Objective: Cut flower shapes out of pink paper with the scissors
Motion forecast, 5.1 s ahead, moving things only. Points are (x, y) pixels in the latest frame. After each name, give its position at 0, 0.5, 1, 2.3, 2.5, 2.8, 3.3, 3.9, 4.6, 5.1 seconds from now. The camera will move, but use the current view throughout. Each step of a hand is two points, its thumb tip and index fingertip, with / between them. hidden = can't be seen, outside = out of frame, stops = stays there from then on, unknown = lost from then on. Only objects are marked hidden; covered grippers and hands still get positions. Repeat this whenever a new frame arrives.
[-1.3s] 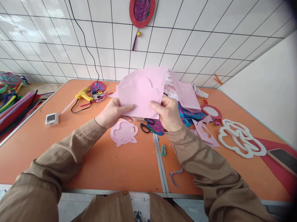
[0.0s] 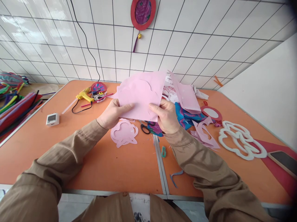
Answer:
left hand: (137, 103)/(137, 104) (109, 80)/(133, 91) (120, 88)/(130, 88) (140, 110)/(138, 108) (136, 105)/(138, 110) (108, 79)/(130, 101) (118, 89)/(125, 102) (135, 101)/(132, 108) (137, 102)/(132, 111) (136, 101)/(130, 113)

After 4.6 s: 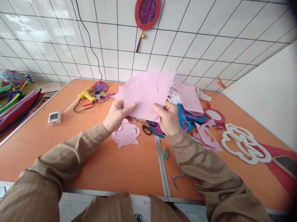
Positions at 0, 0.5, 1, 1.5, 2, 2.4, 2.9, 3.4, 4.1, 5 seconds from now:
left hand: (140, 103)/(134, 111) (139, 101)/(132, 113) (139, 101)/(133, 113) (138, 100)/(135, 113) (122, 86)/(140, 110) (144, 109)/(139, 113) (144, 108)/(138, 114) (143, 107)/(138, 112) (138, 101)/(138, 110) (140, 103)/(139, 111)

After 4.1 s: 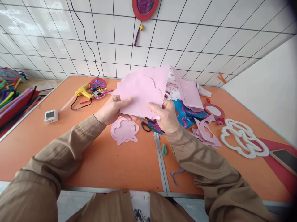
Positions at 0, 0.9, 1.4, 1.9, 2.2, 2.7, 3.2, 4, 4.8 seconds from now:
pink paper sheet with flower template: (142, 93) (141, 93) (143, 93) (143, 93) (143, 94) (141, 94) (125, 92) (119, 78) (128, 79)
black-handled scissors: (145, 121) (145, 121) (145, 121) (145, 121) (145, 121) (145, 121) (150, 114) (159, 102) (155, 112)
left hand: (136, 97)/(136, 107) (138, 99)/(137, 107) (138, 100)/(138, 107) (139, 103)/(139, 106) (140, 102)/(139, 107) (138, 103)/(136, 101) (126, 103)/(125, 101) (123, 95)/(121, 96) (132, 97)/(130, 101)

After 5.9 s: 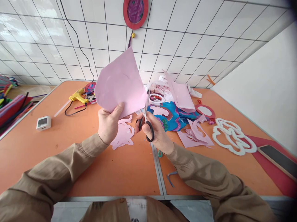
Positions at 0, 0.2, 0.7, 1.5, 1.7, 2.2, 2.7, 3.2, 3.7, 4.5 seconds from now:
pink paper sheet with flower template: (121, 85) (121, 86) (121, 85) (120, 82) (120, 80) (120, 79) (120, 76) (120, 76) (120, 75) (122, 77)
black-handled scissors: (145, 115) (145, 115) (145, 115) (144, 116) (144, 116) (144, 116) (144, 116) (144, 116) (143, 118) (141, 121)
left hand: (125, 103)/(124, 106) (125, 103)/(125, 106) (124, 103)/(124, 106) (123, 100)/(121, 103) (123, 99)/(121, 104) (122, 99)/(120, 104) (121, 98)/(118, 100) (121, 97)/(118, 99) (119, 96)/(115, 98) (116, 97)/(113, 97)
right hand: (142, 124)/(139, 120) (142, 124)/(139, 120) (142, 125)/(139, 121) (141, 126)/(141, 123) (141, 126)/(141, 123) (141, 127)/(141, 123) (143, 128)/(140, 123) (141, 129)/(139, 123) (140, 132)/(139, 126) (138, 138)/(139, 129)

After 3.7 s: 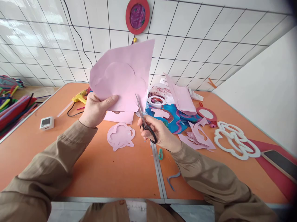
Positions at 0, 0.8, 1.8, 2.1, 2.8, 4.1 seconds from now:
pink paper sheet with flower template: (122, 78) (124, 80) (123, 81) (123, 81) (121, 81) (126, 86)
right hand: (141, 133)/(140, 127) (138, 139)/(140, 130) (139, 140)/(140, 130) (138, 140)/(140, 130) (139, 140)/(138, 132) (145, 130)/(150, 125)

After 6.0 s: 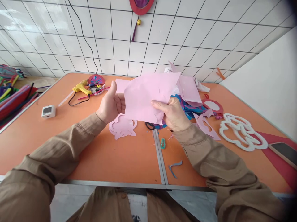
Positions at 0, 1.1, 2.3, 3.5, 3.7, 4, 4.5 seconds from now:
left hand: (117, 77)/(133, 93) (140, 106)/(138, 108) (141, 106)/(138, 112) (140, 104)/(136, 113) (117, 84)/(135, 100) (112, 81)/(134, 97) (133, 99)/(136, 104)
right hand: (148, 101)/(149, 98) (160, 93)/(166, 87) (152, 99)/(155, 102) (147, 105)/(149, 104) (148, 104)/(150, 102) (147, 103)/(150, 101) (146, 106)/(147, 104)

